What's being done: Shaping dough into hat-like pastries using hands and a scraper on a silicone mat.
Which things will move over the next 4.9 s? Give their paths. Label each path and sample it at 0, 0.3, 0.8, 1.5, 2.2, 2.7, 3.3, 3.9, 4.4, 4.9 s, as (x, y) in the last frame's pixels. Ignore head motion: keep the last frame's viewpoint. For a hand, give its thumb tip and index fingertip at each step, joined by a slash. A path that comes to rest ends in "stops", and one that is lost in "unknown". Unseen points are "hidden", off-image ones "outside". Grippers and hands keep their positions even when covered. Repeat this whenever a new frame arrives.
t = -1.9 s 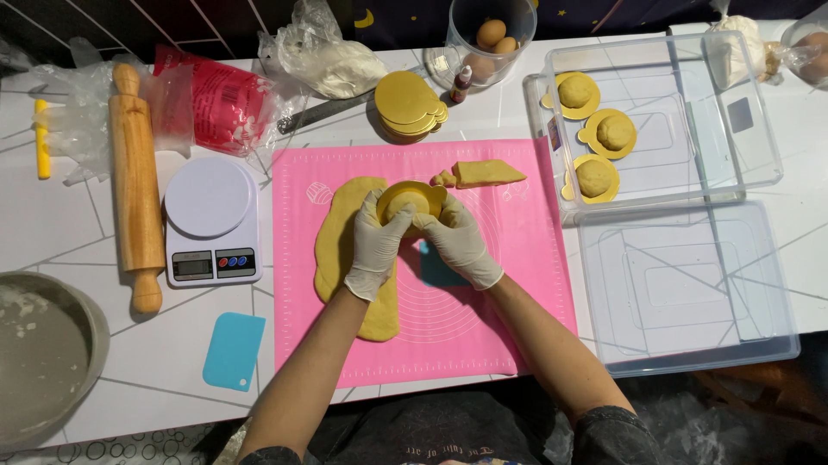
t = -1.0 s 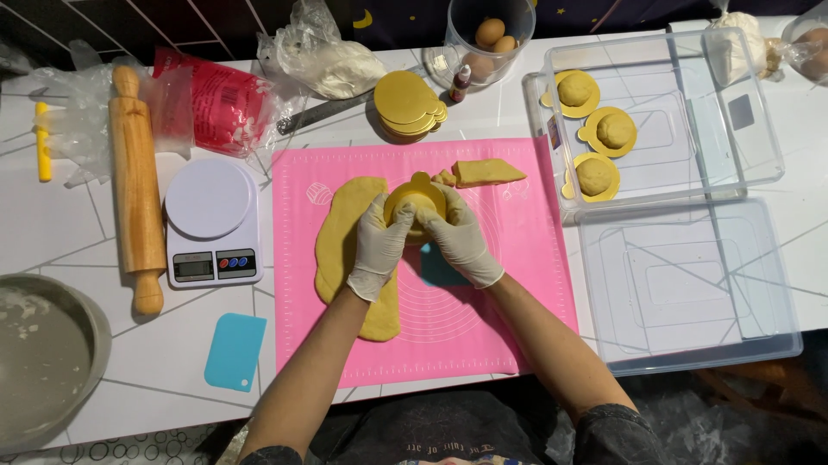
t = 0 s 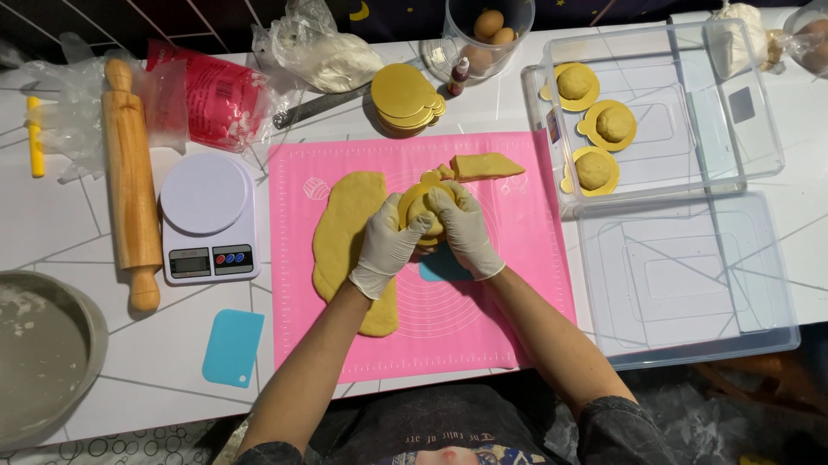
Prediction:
dough dome on round gold board: (426, 209) (417, 205) (416, 205) (414, 210) (424, 212) (410, 198) (412, 197) (420, 209) stops
left hand: (437, 216)/(419, 205) (422, 198)/(404, 188) (420, 199)/(408, 192) (414, 201)/(408, 196) (436, 216)/(419, 204) (417, 200)/(397, 186) (423, 203)/(407, 187) (426, 205)/(413, 201) (430, 207)/(410, 198) (427, 205)/(409, 181)
right hand: (431, 185)/(433, 181) (421, 193)/(425, 183) (415, 200)/(420, 186) (413, 205)/(420, 190) (423, 198)/(430, 194) (421, 192)/(426, 177) (420, 200)/(426, 181) (429, 197)/(433, 188) (421, 202)/(429, 187) (432, 190)/(432, 183)

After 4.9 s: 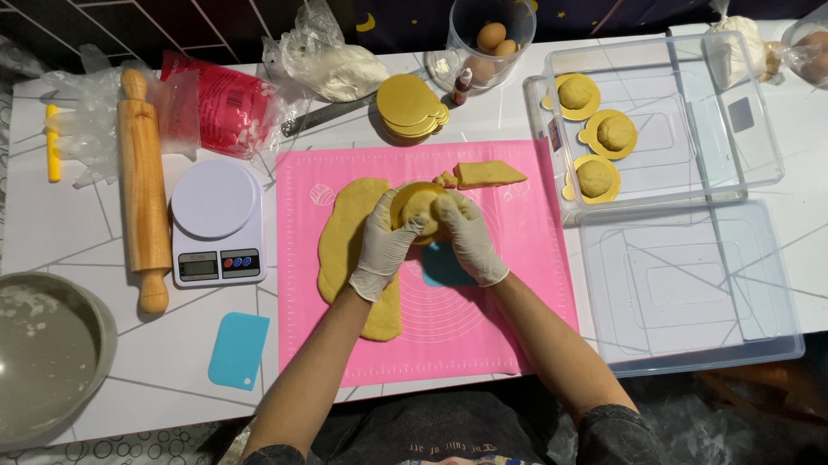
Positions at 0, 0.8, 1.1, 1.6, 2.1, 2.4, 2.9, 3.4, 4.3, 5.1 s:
dough dome on round gold board: (420, 211) (407, 212) (408, 202) (415, 218) (417, 214) (415, 199) (424, 205) (418, 201) (423, 212) (405, 203)
left hand: (431, 211)/(413, 187) (408, 199)/(395, 197) (388, 190)/(383, 181) (423, 210)/(412, 193) (407, 200)/(404, 195) (408, 199)/(401, 187) (423, 205)/(412, 198) (411, 199)/(401, 188) (422, 206)/(417, 195) (404, 197)/(390, 183)
right hand: (436, 196)/(435, 189) (427, 203)/(421, 186) (434, 209)/(433, 175) (453, 205)/(419, 184) (457, 201)/(434, 177) (430, 205)/(443, 170) (433, 206)/(456, 171) (439, 199)/(453, 168) (435, 199)/(445, 180) (433, 201)/(432, 180)

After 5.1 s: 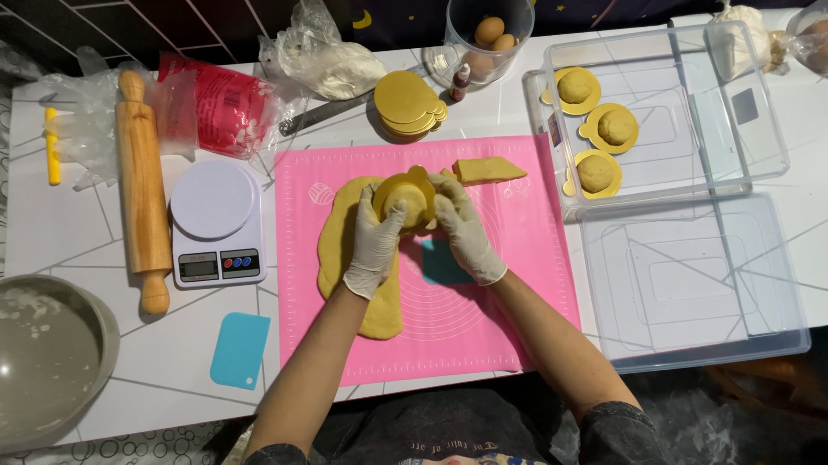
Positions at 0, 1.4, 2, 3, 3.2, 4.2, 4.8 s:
dough dome on round gold board: (404, 201) (424, 210) (423, 213) (424, 206) (423, 206) (416, 207) (424, 212)
left hand: (403, 195)/(388, 181) (439, 215)/(421, 196) (434, 207)/(421, 193) (421, 200)/(416, 190) (418, 198)/(416, 187) (420, 201)/(410, 193) (429, 201)/(424, 199)

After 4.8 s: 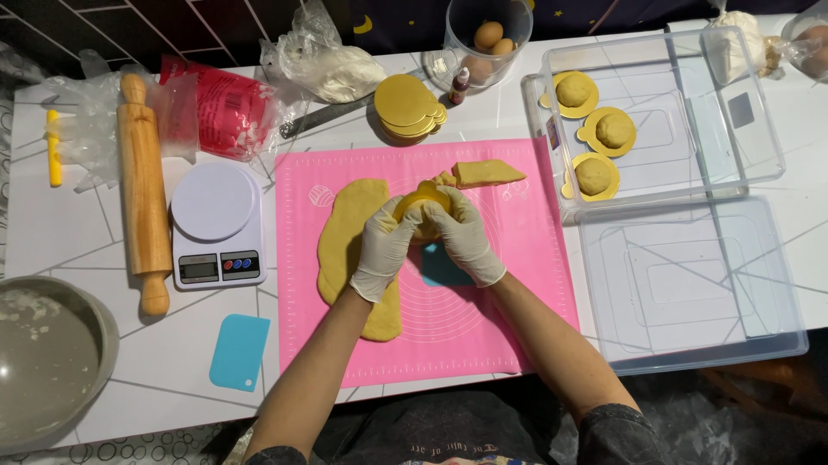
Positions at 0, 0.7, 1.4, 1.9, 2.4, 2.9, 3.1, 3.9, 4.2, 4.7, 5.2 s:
dough dome on round gold board: (423, 214) (423, 210) (419, 207) (417, 212) (420, 212) (422, 217) (414, 214) (419, 223) (418, 211) (403, 207) (421, 204)
left hand: (428, 203)/(423, 201) (425, 205)/(418, 188) (436, 217)/(415, 186) (423, 208)/(408, 188) (411, 199)/(414, 192) (424, 204)/(419, 194) (409, 198)/(407, 190) (435, 220)/(421, 197) (407, 198)/(406, 187) (397, 196)/(383, 184) (427, 210)/(406, 194)
right hand: (428, 199)/(436, 189) (442, 182)/(437, 178) (442, 193)/(441, 180) (435, 190)/(445, 185) (429, 200)/(432, 185) (431, 199)/(431, 189) (455, 196)/(440, 169) (453, 206)/(418, 191) (460, 201)/(438, 177) (411, 225)/(444, 168) (434, 202)/(446, 177)

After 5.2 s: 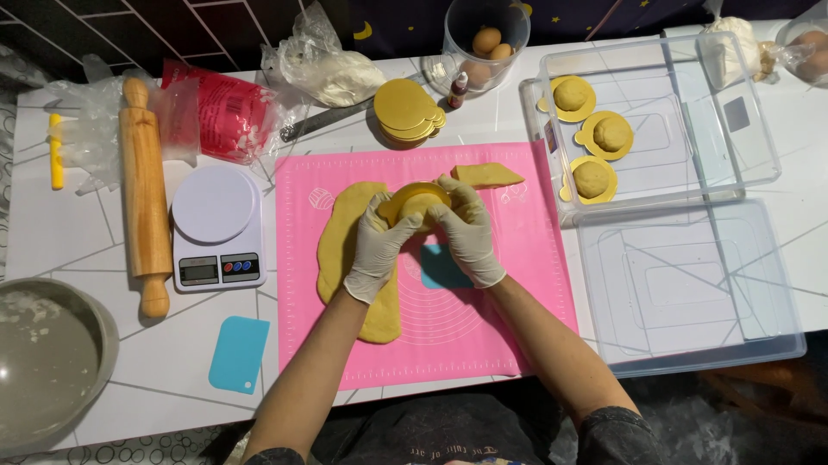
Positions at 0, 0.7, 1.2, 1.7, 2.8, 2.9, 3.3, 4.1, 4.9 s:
dough dome on round gold board: (419, 207) (414, 202) (408, 204) (411, 217) (644, 86) (647, 83) (624, 85) (616, 93) (616, 93)
small clump of dough scraps: (443, 181) (443, 181) (443, 181) (443, 181) (443, 181) (443, 181) (443, 181) (434, 186) (411, 206)
left hand: (425, 213)/(404, 197) (405, 201)/(397, 185) (402, 200)/(394, 186) (384, 192)/(394, 183) (387, 196)/(409, 196) (389, 197)/(409, 197) (386, 197)/(408, 197) (392, 198)/(413, 197) (427, 213)/(412, 199)
right hand: (432, 205)/(444, 180) (442, 196)/(442, 185) (434, 197)/(436, 190) (430, 202)/(429, 186) (658, 104)/(655, 98) (660, 98)/(655, 96) (642, 99)/(649, 97) (427, 193)/(441, 173) (414, 215)/(404, 199)

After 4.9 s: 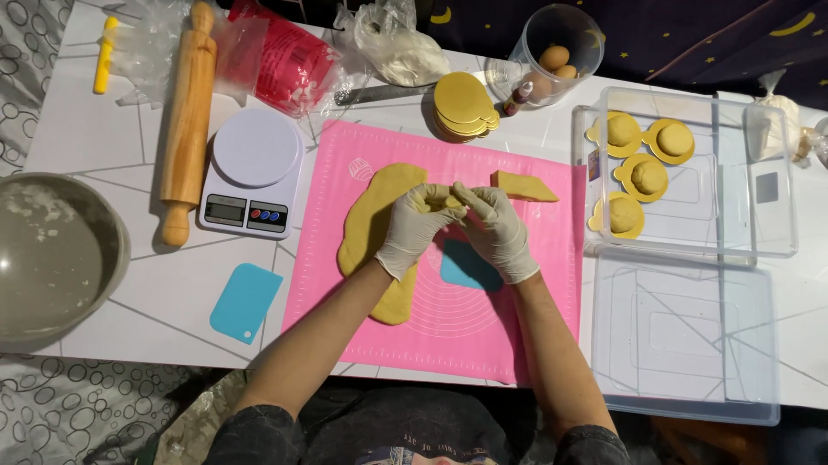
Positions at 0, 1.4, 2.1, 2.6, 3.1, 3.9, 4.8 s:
small clump of dough scraps: (446, 200) (471, 193) (471, 193) (443, 192) (459, 195) (253, 132) (243, 140)
left hand: (468, 210)/(456, 193) (248, 217)/(247, 212) (434, 200)/(432, 185) (457, 202)/(453, 180) (465, 207)/(457, 176) (256, 131)/(241, 119) (441, 197)/(436, 175)
right hand: (458, 209)/(455, 191) (468, 196)/(474, 178) (461, 198)/(472, 176) (457, 207)/(462, 186) (466, 198)/(473, 184) (495, 190)/(494, 176) (443, 294)/(452, 233)

